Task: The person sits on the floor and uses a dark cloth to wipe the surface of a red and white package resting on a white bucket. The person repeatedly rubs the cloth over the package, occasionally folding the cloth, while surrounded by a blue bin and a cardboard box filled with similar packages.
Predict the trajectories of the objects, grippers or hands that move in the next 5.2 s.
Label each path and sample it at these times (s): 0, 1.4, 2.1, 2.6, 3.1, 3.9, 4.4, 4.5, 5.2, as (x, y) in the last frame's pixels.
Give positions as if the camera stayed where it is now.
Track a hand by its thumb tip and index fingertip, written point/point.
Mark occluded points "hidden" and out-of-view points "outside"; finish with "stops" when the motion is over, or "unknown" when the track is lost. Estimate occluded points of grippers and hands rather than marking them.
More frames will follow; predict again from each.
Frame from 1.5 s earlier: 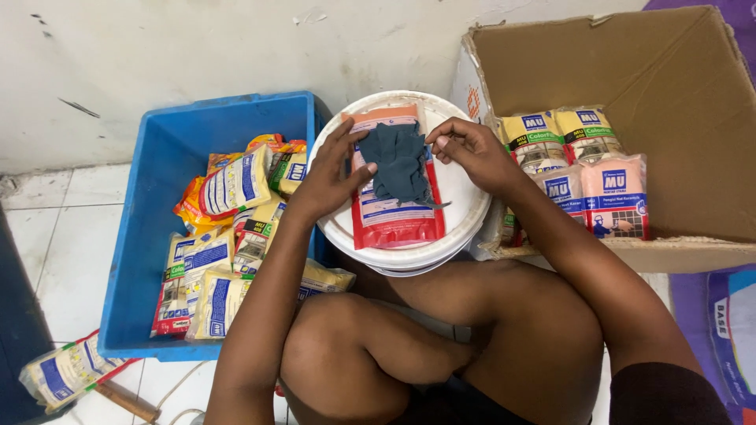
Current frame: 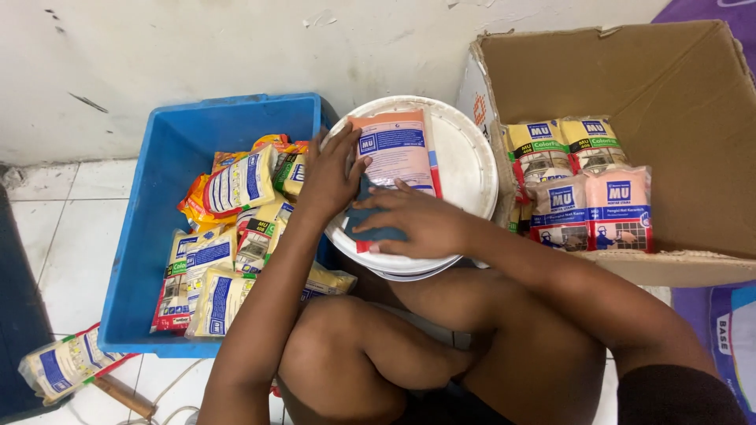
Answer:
dark blue-gray cloth: (378, 216) (386, 153) (394, 184) (413, 160) (442, 225) (435, 229) (434, 224) (439, 218) (434, 211)
left hand: (368, 158)/(360, 130) (353, 155)/(353, 127) (357, 152)/(352, 156) (361, 150)/(351, 153) stops
right hand: (373, 250)/(359, 234) (379, 173)/(366, 159) (386, 220)/(369, 194) (409, 190)/(393, 168) (445, 237)/(433, 230) (429, 243)/(429, 229) (430, 238)/(430, 221) (436, 231)/(435, 215) (435, 222)/(430, 204)

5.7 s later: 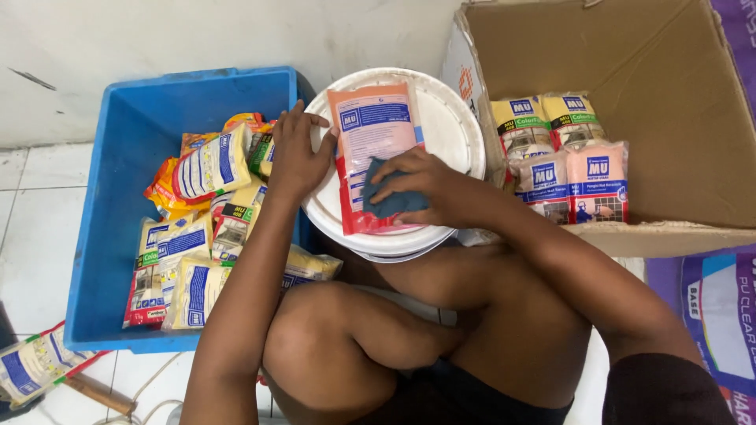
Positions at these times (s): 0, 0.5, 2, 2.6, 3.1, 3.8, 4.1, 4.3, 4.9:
dark blue-gray cloth: (392, 189) (387, 183) (398, 187) (403, 186) (394, 207) (388, 188) (364, 175) (371, 122) (365, 127)
left hand: (336, 131)/(324, 130) (335, 129)/(325, 128) (332, 130)/(325, 129) (333, 130)/(324, 128) (333, 131)/(320, 129) (332, 131)/(323, 127) (331, 130)/(322, 128) (327, 129)/(321, 127) (319, 124)/(318, 130)
right hand: (388, 225)/(374, 204) (389, 234)/(366, 191) (368, 223)/(352, 203) (376, 216)/(355, 207) (369, 243)/(350, 230) (381, 205)/(358, 180) (351, 192)/(337, 175) (365, 133)/(350, 109) (352, 136)/(340, 108)

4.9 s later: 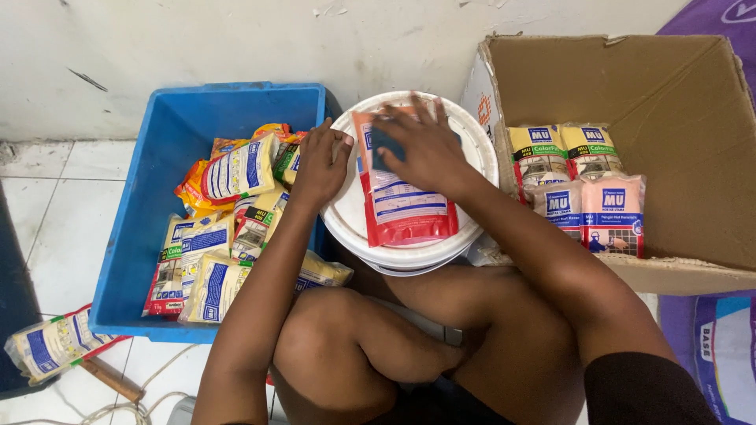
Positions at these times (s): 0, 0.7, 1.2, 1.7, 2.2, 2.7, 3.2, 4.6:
dark blue-gray cloth: (393, 142) (405, 139) (390, 191) (416, 161) (383, 176) (383, 207) (416, 167) (401, 179)
right hand: (380, 150)/(371, 123) (390, 151)/(383, 120) (380, 225)/(359, 220) (420, 172)/(415, 144) (390, 194)/(366, 184) (372, 246)/(360, 227) (412, 183)/(395, 152) (407, 199)/(382, 180)

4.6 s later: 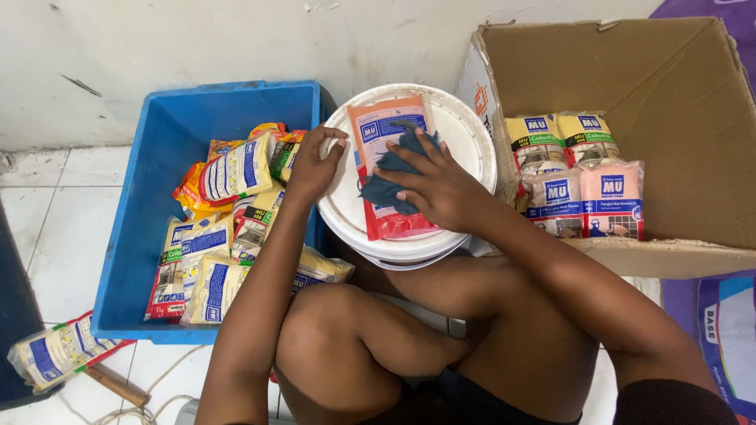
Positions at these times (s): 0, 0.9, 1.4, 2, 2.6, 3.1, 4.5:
dark blue-gray cloth: (397, 176) (413, 184) (406, 118) (370, 130) (359, 131) (396, 103) (417, 159)
right hand: (403, 196)/(377, 178) (410, 206)/(390, 179) (403, 133)/(397, 103) (365, 152)/(352, 132) (355, 152)/(345, 138) (394, 110)/(396, 95) (419, 173)/(404, 163)

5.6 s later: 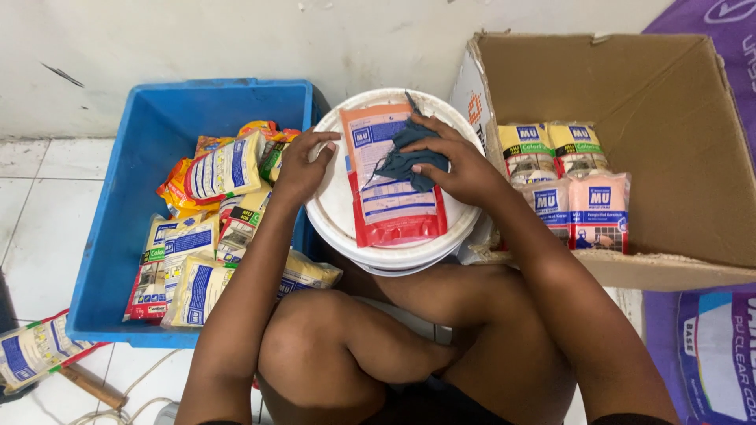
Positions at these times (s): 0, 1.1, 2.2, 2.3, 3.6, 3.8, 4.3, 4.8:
dark blue-gray cloth: (412, 155) (389, 119) (381, 177) (390, 146) (412, 155) (372, 188) (409, 155) (366, 210)
right hand: (413, 167)/(401, 150) (393, 131)/(384, 113) (385, 189)/(385, 168) (400, 167)/(393, 136) (425, 167)/(418, 146) (374, 213)/(353, 199) (406, 170)/(400, 139) (361, 246)/(338, 219)

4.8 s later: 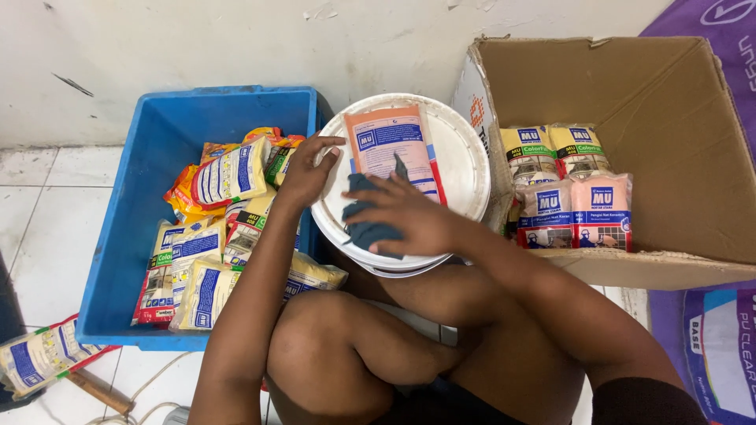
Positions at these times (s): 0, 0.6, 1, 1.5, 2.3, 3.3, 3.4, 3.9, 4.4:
dark blue-gray cloth: (374, 215) (387, 192) (406, 127) (363, 158) (419, 147) (441, 133) (441, 133) (444, 131) (447, 136)
red and peach MU package: (395, 176) (395, 176) (395, 176) (395, 176) (395, 176) (395, 175) (396, 174) (388, 166) (384, 157)
left hand: (336, 150)/(347, 138) (337, 150)/(347, 139) (338, 148)/(349, 137) (333, 149)/(346, 137) (348, 160)/(345, 159) (352, 162)/(352, 176) (352, 158)/(353, 175) (347, 138)/(351, 155) (374, 109)/(376, 130)
right hand: (370, 250)/(346, 224) (370, 233)/(356, 197) (396, 147)/(398, 112) (354, 186)/(341, 165) (416, 162)/(407, 133) (444, 123)/(439, 136) (445, 121)/(439, 135) (449, 120)/(445, 132) (447, 125)/(448, 134)

